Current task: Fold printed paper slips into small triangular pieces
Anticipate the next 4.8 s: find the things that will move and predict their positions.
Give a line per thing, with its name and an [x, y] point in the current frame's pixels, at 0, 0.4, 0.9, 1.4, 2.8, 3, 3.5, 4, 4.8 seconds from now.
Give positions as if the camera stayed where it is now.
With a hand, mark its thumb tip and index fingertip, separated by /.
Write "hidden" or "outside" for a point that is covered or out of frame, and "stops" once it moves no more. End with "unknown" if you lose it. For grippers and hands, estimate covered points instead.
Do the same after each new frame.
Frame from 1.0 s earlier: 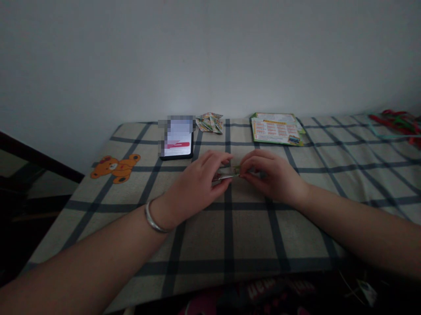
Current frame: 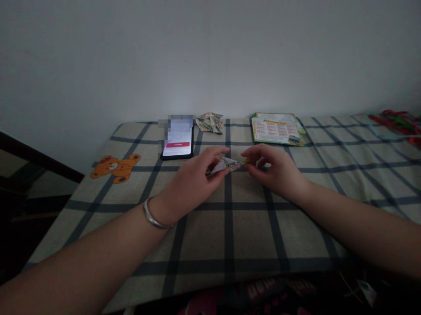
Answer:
folded printed paper slip: [228, 164] [233, 174] [232, 190] [245, 187] [237, 172] [238, 168] [238, 167] [237, 166] [237, 170]
left hand: [224, 172]/[228, 151] [229, 180]/[244, 163] [222, 184]/[243, 180] [229, 184]/[234, 183] [229, 176]/[230, 175] [227, 174]/[228, 173] [229, 175]/[229, 174] [231, 176]/[230, 177] [233, 180]/[229, 178]
right hand: [245, 167]/[242, 158] [248, 165]/[243, 165] [244, 171]/[239, 173] [245, 171]/[236, 168] [242, 175]/[241, 174] [246, 168]/[247, 167] [246, 170]/[244, 170] [244, 173]/[240, 171] [241, 174]/[239, 174]

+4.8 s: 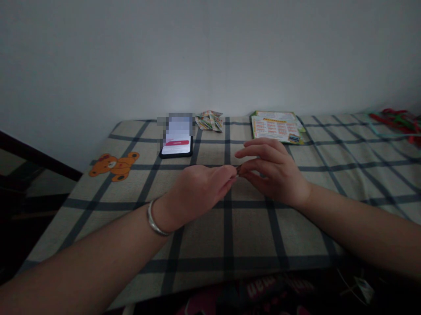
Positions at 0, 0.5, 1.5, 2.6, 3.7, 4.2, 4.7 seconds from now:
folded printed paper slip: [237, 170] [237, 170] [236, 169] [237, 171] [230, 164] [232, 158] [234, 171]
left hand: [234, 179]/[230, 177] [232, 180]/[230, 176] [232, 180]/[231, 179] [232, 179]/[228, 175] [226, 170]/[220, 169] [220, 166]/[224, 161] [230, 176]/[232, 173]
right hand: [242, 174]/[240, 174] [242, 173]/[238, 174] [241, 176]/[242, 177] [241, 175]/[241, 169] [245, 166]/[247, 167] [248, 157]/[252, 158] [241, 175]/[241, 176]

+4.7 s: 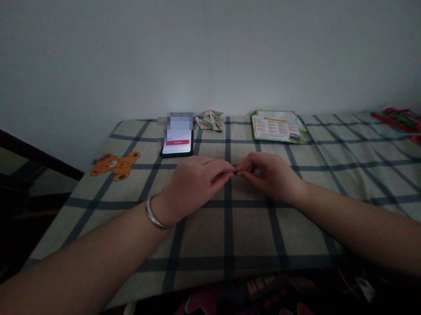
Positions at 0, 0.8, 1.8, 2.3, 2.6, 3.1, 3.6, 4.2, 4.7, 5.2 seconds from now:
left hand: [230, 174]/[232, 172] [230, 174]/[230, 177] [231, 173]/[231, 177] [229, 172]/[230, 175] [229, 170]/[229, 173] [227, 171]/[235, 163] [224, 166]/[228, 164] [218, 165]/[228, 160] [219, 163]/[223, 161] [232, 174]/[229, 170]
right hand: [241, 174]/[241, 175] [237, 177]/[239, 177] [241, 176]/[240, 175] [244, 174]/[244, 173] [243, 171]/[242, 169] [243, 168]/[241, 168] [245, 160]/[244, 157] [246, 171]/[239, 164] [244, 173]/[242, 166] [242, 171]/[242, 173]

